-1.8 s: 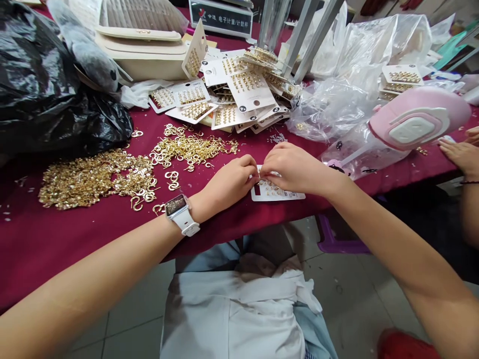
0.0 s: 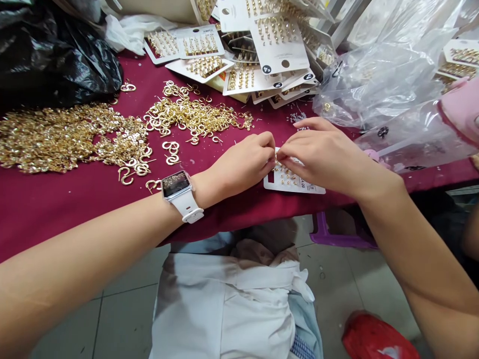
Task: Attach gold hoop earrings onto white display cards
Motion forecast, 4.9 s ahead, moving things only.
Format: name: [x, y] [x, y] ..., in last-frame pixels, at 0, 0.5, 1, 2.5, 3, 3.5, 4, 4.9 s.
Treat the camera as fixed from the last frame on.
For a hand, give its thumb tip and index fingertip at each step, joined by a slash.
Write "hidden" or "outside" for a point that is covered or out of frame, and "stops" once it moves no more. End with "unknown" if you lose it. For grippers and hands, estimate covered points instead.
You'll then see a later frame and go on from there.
left hand: [275, 160]/[269, 164] [275, 159]/[269, 163] [275, 160]/[270, 165] [271, 163]/[272, 167] [270, 163]/[272, 167] [275, 167]/[274, 162] [275, 174]/[269, 168] [270, 164]/[269, 167]

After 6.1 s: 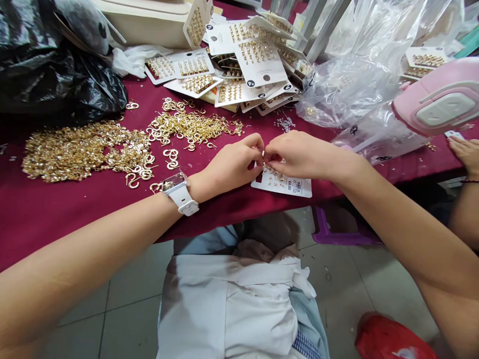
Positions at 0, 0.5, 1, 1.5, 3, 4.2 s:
left hand: [258, 166]/[261, 168] [263, 167]/[261, 168] [268, 176]/[263, 172] [266, 174]/[261, 175] [263, 169]/[260, 173] [261, 170]/[259, 175]
right hand: [272, 161]/[272, 169] [303, 175]/[280, 170] unknown

